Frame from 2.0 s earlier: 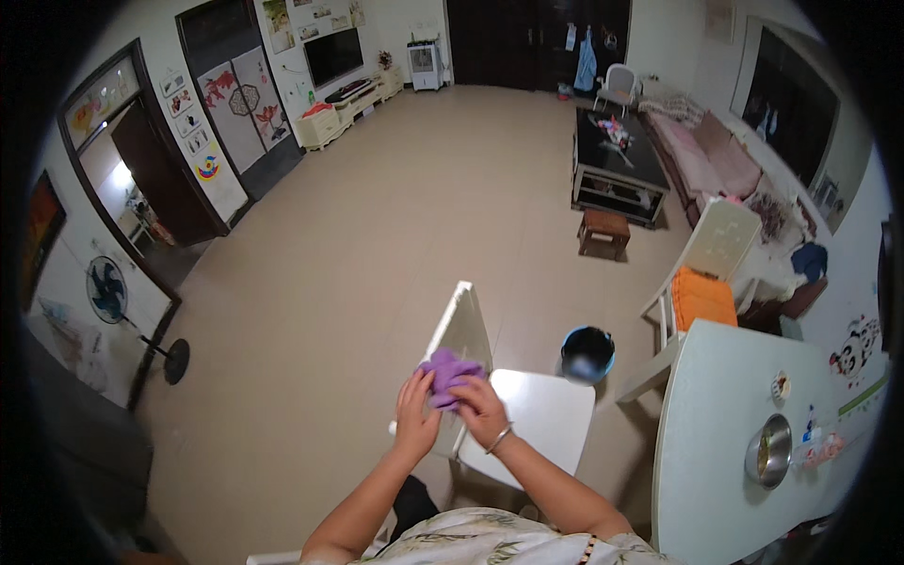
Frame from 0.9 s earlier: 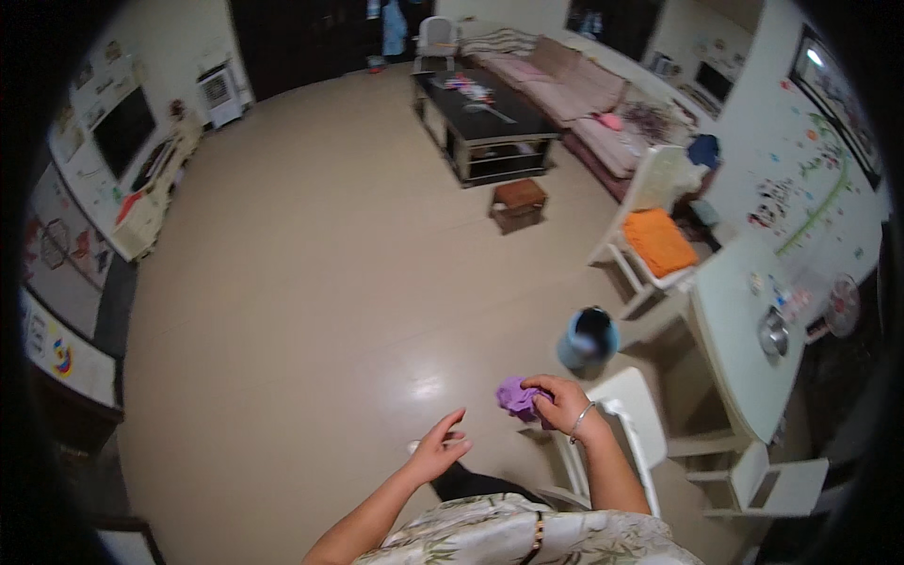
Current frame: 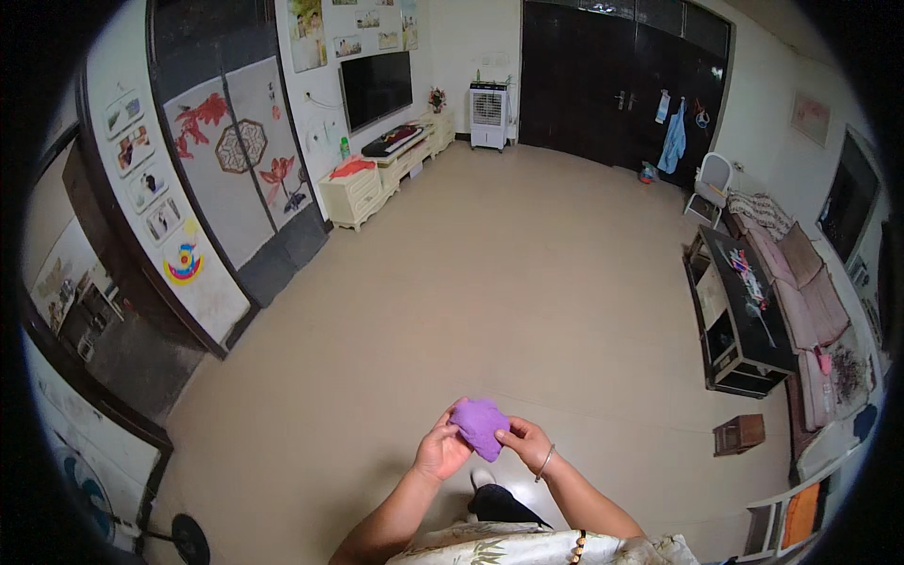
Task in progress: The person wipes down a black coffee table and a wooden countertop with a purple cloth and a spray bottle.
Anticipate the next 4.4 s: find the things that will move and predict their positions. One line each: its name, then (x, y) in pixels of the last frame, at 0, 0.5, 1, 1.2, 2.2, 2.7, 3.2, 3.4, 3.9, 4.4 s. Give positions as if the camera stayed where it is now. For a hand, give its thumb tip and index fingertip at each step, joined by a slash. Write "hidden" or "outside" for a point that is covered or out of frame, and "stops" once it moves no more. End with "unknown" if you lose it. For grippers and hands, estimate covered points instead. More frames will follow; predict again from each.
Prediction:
purple cloth: (480, 425) (414, 271) (375, 210) (380, 186) (341, 153) (334, 149) (334, 147) (343, 142) (388, 145) (414, 146)
green spray can: (345, 147) (345, 147) (345, 147) (345, 147) (345, 147) (348, 149) (351, 131) (355, 115) (377, 102) (394, 110)
left hand: (455, 424)/(465, 400) (392, 281)/(399, 280) (358, 206)/(369, 203) (365, 191)/(375, 193) (335, 150)/(339, 153) (328, 147)/(331, 151) (330, 145)/(333, 149) (339, 141)/(343, 142) (387, 142)/(392, 144) (416, 142)/(422, 146)
right hand: (496, 431)/(493, 419) (434, 256)/(419, 262) (386, 206)/(385, 207) (387, 176)/(381, 179) (348, 150)/(347, 152) (349, 161)/(358, 157) (354, 139)/(356, 140) (358, 128)/(364, 123) (391, 113)/(403, 112) (404, 124)/(411, 123)

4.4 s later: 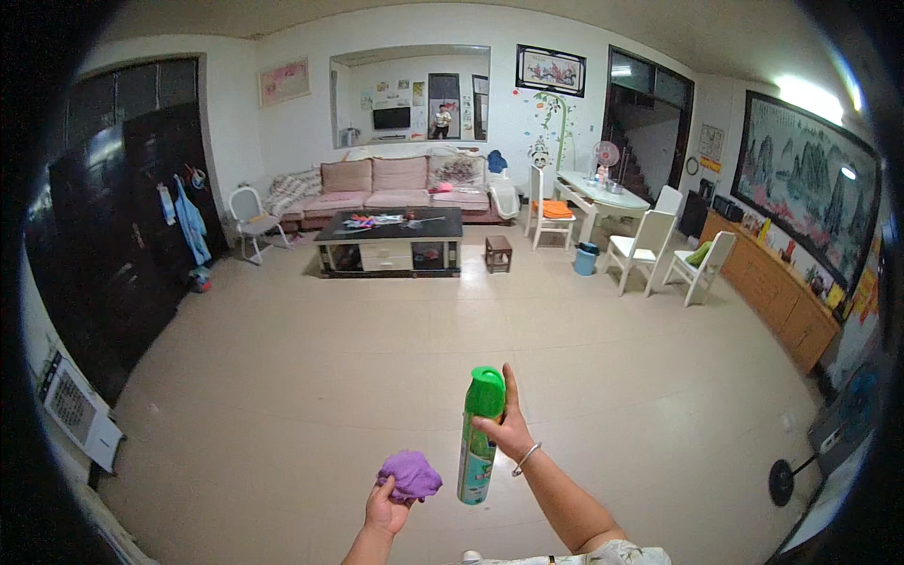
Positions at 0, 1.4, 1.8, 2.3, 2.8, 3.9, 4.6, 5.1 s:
purple cloth: (410, 475) (560, 261) (569, 245) (575, 229) (587, 232) (586, 242) (586, 241) (582, 237)
green spray can: (480, 435) (605, 242) (606, 229) (611, 220) (615, 223) (606, 238) (607, 241) (623, 248)
left hand: (392, 475)/(397, 461) (552, 255)/(556, 259) (563, 240)/(565, 243) (570, 225)/(571, 228) (582, 229)/(582, 232) (582, 238)/(581, 244) (582, 237)/(581, 241) (577, 232)/(576, 236)
right hand: (477, 421)/(508, 367) (600, 254)/(610, 242) (605, 235)/(614, 228) (610, 226)/(616, 219) (611, 232)/(614, 225) (603, 243)/(606, 239) (604, 247)/(609, 242) (620, 254)/(628, 248)

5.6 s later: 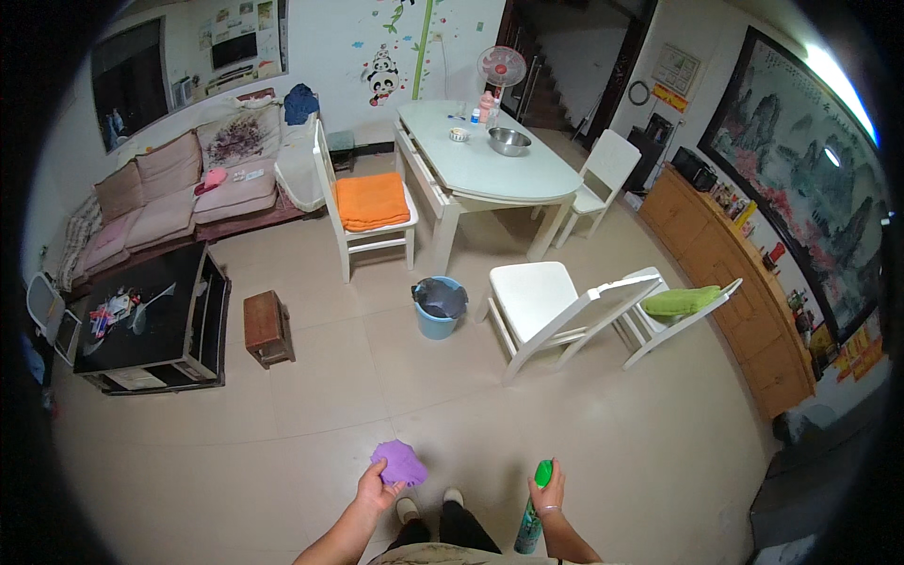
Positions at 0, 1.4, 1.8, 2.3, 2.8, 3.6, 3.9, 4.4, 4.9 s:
purple cloth: (400, 463) (421, 562) outside outside (210, 526) (133, 408) (125, 380) (131, 372) (130, 373)
green spray can: (534, 507) (533, 529) (440, 564) (361, 533) (254, 464) (162, 351) (164, 327) (171, 306) (169, 306)
left hand: (382, 459)/(389, 455) outside/(407, 557) outside outside (196, 530)/(203, 520) (122, 411)/(130, 408) (114, 383)/(123, 381) (122, 376)/(129, 373) (121, 375)/(129, 374)
right hand: (530, 480)/(557, 459) (545, 521)/(590, 490) (433, 563)/(449, 539) (333, 526)/(347, 501) (223, 450)/(232, 426) (146, 342)/(155, 323) (151, 319)/(159, 303) (159, 303)/(167, 288) (156, 307)/(168, 287)

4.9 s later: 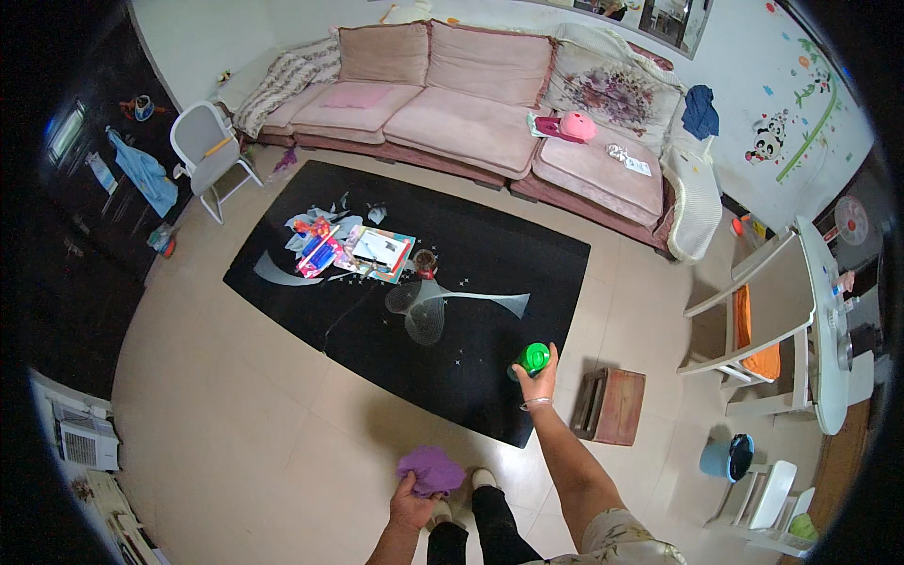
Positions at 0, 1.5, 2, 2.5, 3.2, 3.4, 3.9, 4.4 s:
purple cloth: (431, 470) (475, 403) (496, 428) (506, 425) (496, 363) (490, 368) (515, 436) (523, 339)
green spray can: (528, 362) (541, 366) (541, 366) (529, 365) (417, 329) (424, 330) (454, 317) (465, 319)
left hand: (409, 471)/(419, 461) (407, 416)/(413, 407) (434, 427)/(433, 414) (528, 379)/(519, 352) (427, 352)/(422, 334) (433, 353)/(427, 331) (460, 346)/(456, 326) (377, 359)/(375, 337)
right hand: (516, 367)/(553, 345) (480, 420)/(497, 405) (484, 440)/(494, 419) (485, 435)/(505, 415) (473, 373)/(493, 354) (475, 371)/(489, 350) (497, 432)/(520, 420) (507, 342)/(524, 326)

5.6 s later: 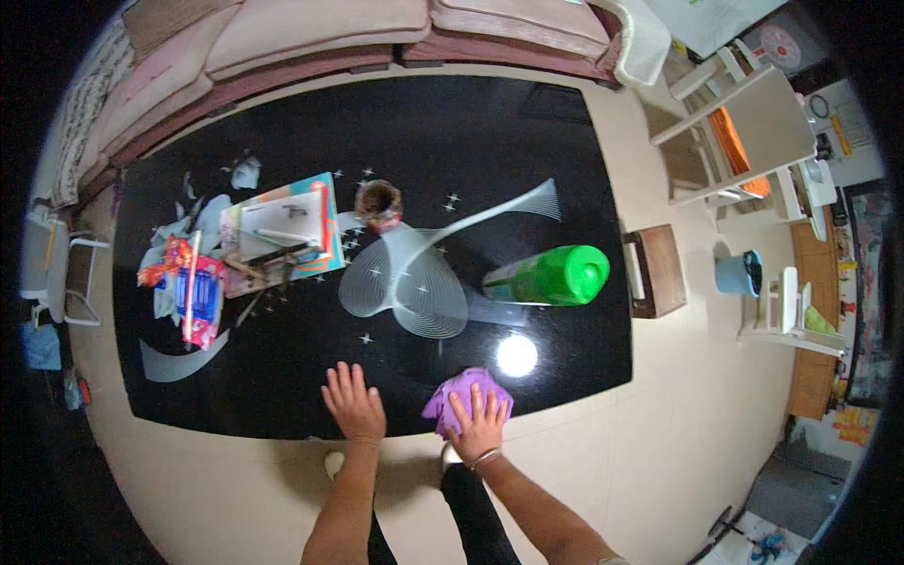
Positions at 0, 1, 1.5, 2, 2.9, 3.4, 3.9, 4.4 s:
purple cloth: (468, 401) (390, 268) (456, 410) (307, 316) (422, 370) (345, 418) (285, 317) (247, 366)
left hand: (373, 389)/(354, 366) (266, 393)/(252, 369) (267, 394)/(255, 371) (276, 398)/(262, 374) (265, 396)/(252, 371) (270, 391)/(256, 366) (166, 388)/(154, 369) (171, 385)/(156, 363)
right hand: (453, 425)/(457, 390) (371, 291)/(378, 253) (438, 427)/(443, 399) (296, 351)/(289, 313) (408, 383)/(420, 353) (329, 435)/(339, 408) (270, 333)/(271, 301) (241, 383)/(239, 354)

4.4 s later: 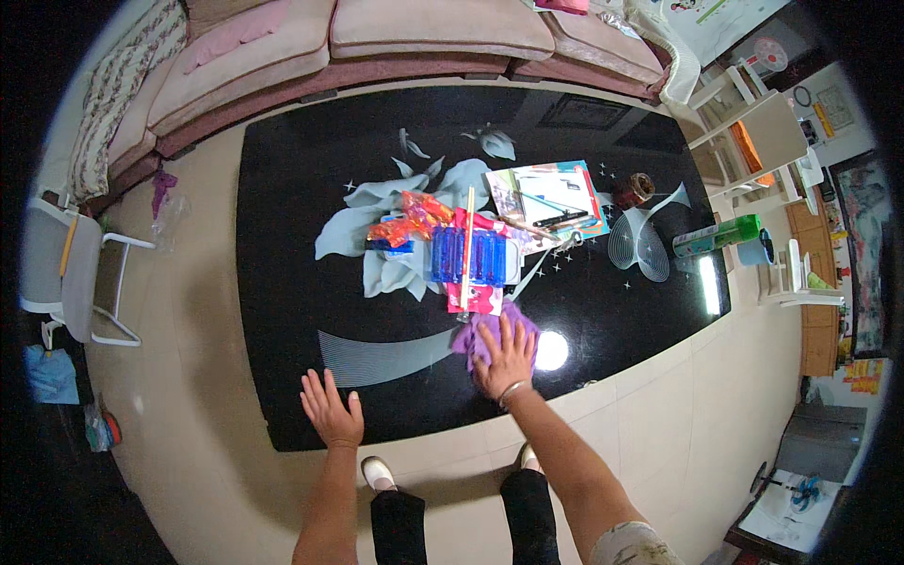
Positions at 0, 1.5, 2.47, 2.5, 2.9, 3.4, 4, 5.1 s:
purple cloth: (496, 338) (401, 323) (362, 416) (365, 419) (364, 322) (497, 391) (341, 406) (315, 283)
left hand: (352, 394)/(325, 370) (358, 398)/(334, 372) (289, 324)/(279, 294) (289, 324)/(279, 293) (283, 324)/(277, 295) (282, 320)/(274, 291) (286, 321)/(277, 291) (283, 189)/(294, 165)
right hand: (481, 361)/(486, 327) (383, 344)/(389, 306) (345, 433)/(357, 402) (349, 436)/(359, 405) (342, 333)/(363, 303) (474, 391)/(503, 375) (316, 412)/(339, 388) (289, 281)/(320, 260)

